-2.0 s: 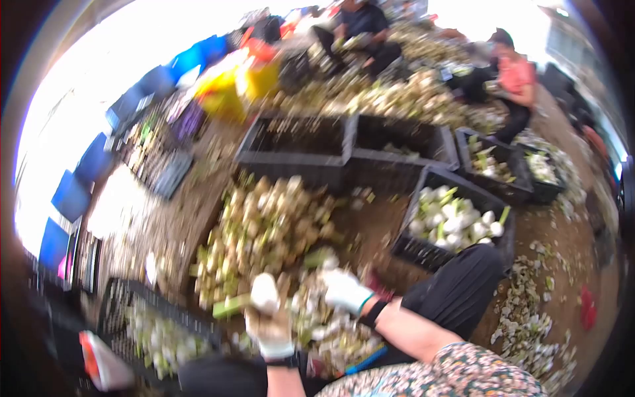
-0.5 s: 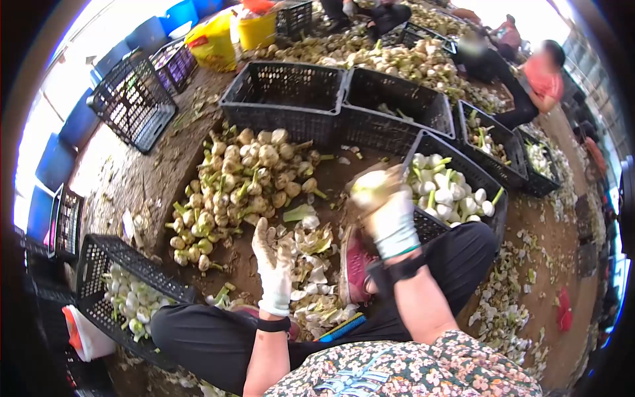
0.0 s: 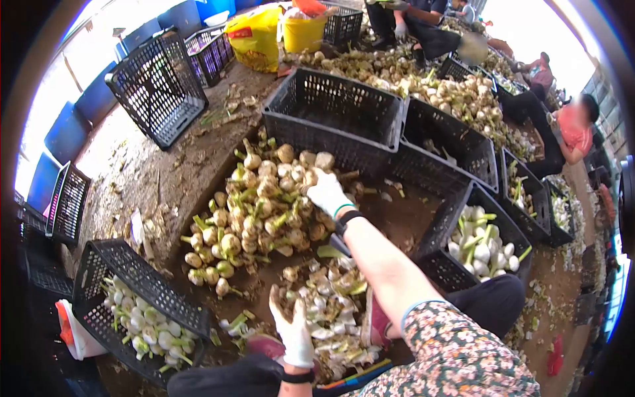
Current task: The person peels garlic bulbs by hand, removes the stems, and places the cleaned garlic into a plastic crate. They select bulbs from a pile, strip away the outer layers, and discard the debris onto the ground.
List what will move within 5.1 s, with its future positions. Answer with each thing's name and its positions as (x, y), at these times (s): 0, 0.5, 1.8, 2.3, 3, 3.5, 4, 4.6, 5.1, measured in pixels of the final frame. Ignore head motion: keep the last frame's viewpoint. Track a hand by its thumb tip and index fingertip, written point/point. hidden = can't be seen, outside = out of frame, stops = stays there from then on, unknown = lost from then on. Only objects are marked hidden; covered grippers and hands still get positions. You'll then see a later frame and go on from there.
large garlic bulb with thick stem: (313, 179) (304, 287) (310, 324) (300, 345) (304, 334) (283, 331) (281, 326) (276, 328) (271, 327)
left hand: (299, 301)/(275, 286) (310, 315)/(273, 277) (328, 341)/(296, 305) (317, 368)/(283, 319) (319, 350)/(284, 319) (273, 343)/(259, 319) (289, 330)/(269, 317) (284, 331)/(260, 320) (269, 335)/(249, 319)
right hand: (310, 184)/(315, 170) (326, 261)/(301, 261) (342, 315)/(333, 306) (359, 280)/(362, 265) (328, 328)/(326, 313) (353, 291)/(351, 282) (306, 333)/(309, 321) (308, 338)/(307, 323) (318, 315)/(321, 304)

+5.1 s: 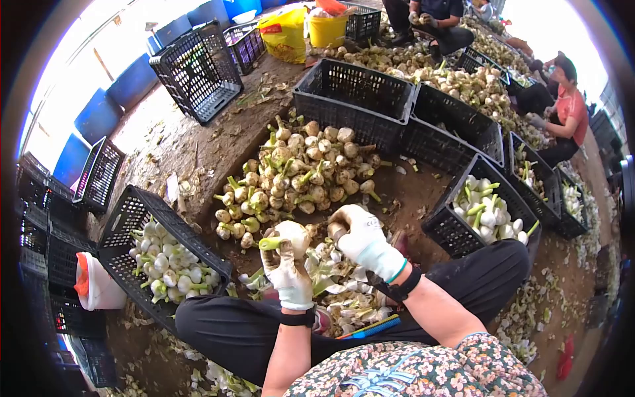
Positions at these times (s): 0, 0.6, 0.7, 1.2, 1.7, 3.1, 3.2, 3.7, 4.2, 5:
large garlic bulb with thick stem: (289, 238) (296, 241) (298, 241) (294, 244) (487, 179) hidden hidden hidden hidden hidden
left hand: (286, 243)/(271, 232) (301, 242)/(280, 236) (293, 244)/(279, 236) (257, 242)/(276, 227) (307, 229)/(306, 215) (333, 245)/(311, 220) (330, 249)/(309, 224) (331, 254)/(308, 228) (328, 255)/(304, 231) (331, 257)/(308, 234)
right hand: (331, 231)/(334, 222) (315, 250)/(317, 240) (321, 243)/(323, 234) (366, 227)/(366, 220) (490, 171)/(488, 168) (315, 235)/(314, 224) (321, 241)/(317, 231) (321, 241)/(318, 231) (324, 241)/(320, 235) (332, 244)/(329, 233)

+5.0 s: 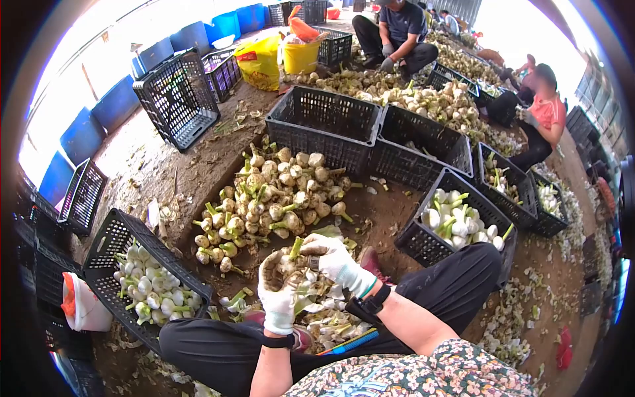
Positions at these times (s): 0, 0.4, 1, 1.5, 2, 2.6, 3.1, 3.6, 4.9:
left hand: (301, 273)/(279, 253) (297, 271)/(278, 252) (298, 267)/(287, 250) (312, 276)/(284, 255) (288, 265)/(297, 255) (301, 271)/(290, 251) (309, 275)/(288, 251) (289, 269)/(274, 254) (279, 256)/(254, 240)
right hand: (302, 262)/(299, 252) (303, 257)/(304, 249) (303, 259)/(302, 254) (295, 262)/(290, 254) (311, 262)/(304, 252) (311, 253)/(305, 248) (307, 266)/(303, 255) (302, 268)/(299, 259) (286, 236)/(278, 231)

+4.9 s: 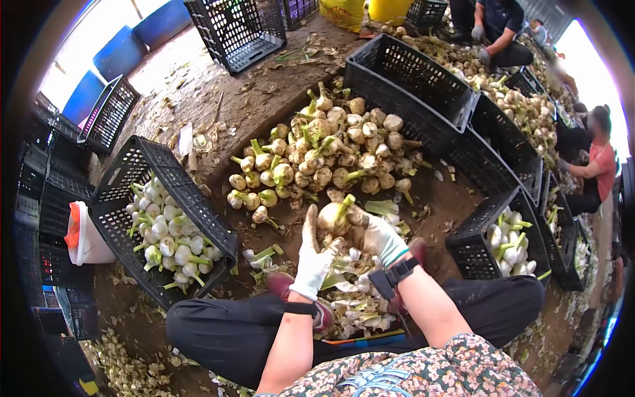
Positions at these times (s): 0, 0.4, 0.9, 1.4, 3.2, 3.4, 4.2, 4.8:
large garlic bulb with green stem: (334, 217) (341, 236) (350, 257) (347, 271) (320, 262) (376, 258) hidden hidden
garlic bulb with green stem: hidden hidden hidden hidden hidden hidden (285, 242) (244, 236)
left hand: (339, 239)/(311, 208) (356, 251)/(334, 222) (346, 261)/(334, 232) (369, 295)/(340, 241) (284, 254)/(309, 239) (342, 251)/(355, 227) (260, 250)/(244, 238) (276, 258)/(257, 249)
right hand: (351, 212)/(340, 200) (344, 233)/(347, 219) (388, 256)/(373, 243) (377, 277)/(366, 267) (398, 249)/(397, 238) (408, 237)/(386, 235) (303, 238)/(297, 234) (255, 246)/(241, 232)

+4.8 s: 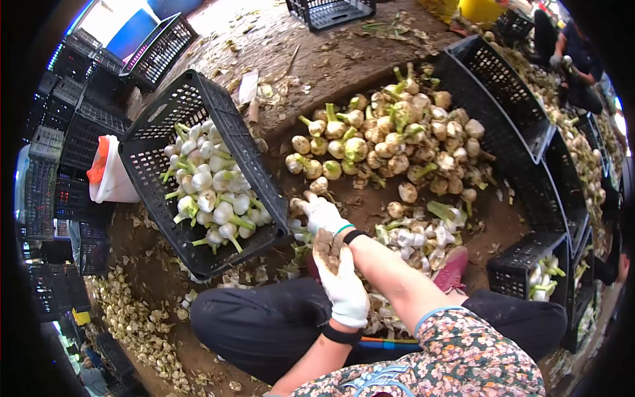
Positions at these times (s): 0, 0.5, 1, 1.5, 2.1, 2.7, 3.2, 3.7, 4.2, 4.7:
garlic bulb with green stem: (298, 206) (329, 217) (394, 237) (469, 298) (460, 305) (444, 306) (432, 298) (405, 261) (179, 196) hidden
small garlic bulb with thin stem: (396, 209) (396, 209) hidden hidden hidden hidden hidden hidden (397, 210) (392, 236)
left hand: (345, 248)/(323, 231) (345, 250)/(320, 232) (389, 255)/(375, 215) (455, 304)/(465, 272) (468, 325)/(458, 279) (455, 331)/(450, 266) (435, 314)/(449, 265) (397, 262)/(398, 241) (231, 234)/(258, 214) (393, 241)/(389, 219)
right hand: (308, 219)/(296, 201) (315, 229)/(302, 213) (405, 255)/(395, 225) (486, 311)/(479, 289) (478, 315)/(476, 304) (468, 257)/(482, 242) (446, 300)/(450, 292) (434, 267)/(438, 260) (404, 214)/(400, 202) (405, 261)/(415, 218)

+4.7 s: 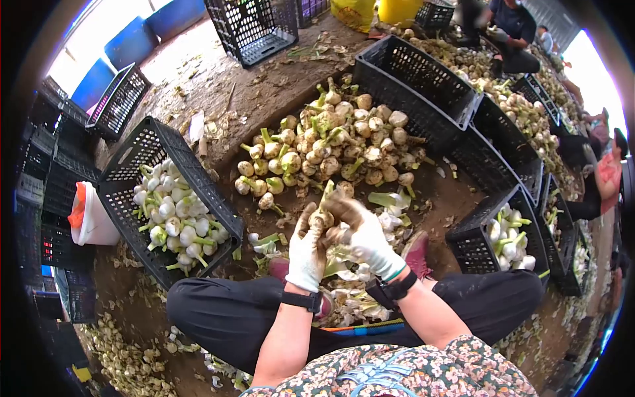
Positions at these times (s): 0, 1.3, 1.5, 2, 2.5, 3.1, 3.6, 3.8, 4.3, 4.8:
small garlic bulb with thin stem: (320, 218) (359, 249) (356, 252) (360, 253) (353, 228) (328, 237) (330, 238) (332, 234) (338, 244) (333, 238)
left hand: (317, 219)/(314, 205) (375, 266)/(360, 229) (369, 260)/(351, 221) (363, 266)/(356, 225) (330, 237)/(333, 229) (320, 237)/(320, 223) (323, 241)/(320, 229) (326, 239)/(322, 222) (321, 245)/(325, 231) (320, 235)/(327, 222)
right hand: (330, 233)/(332, 196) (394, 239)/(386, 228) (397, 227)/(402, 210) (374, 251)/(378, 237) (370, 230)/(374, 221) (371, 231)/(373, 225) (372, 230)/(370, 225) (360, 236)/(365, 226) (392, 215)/(393, 210) (350, 234)/(352, 231)

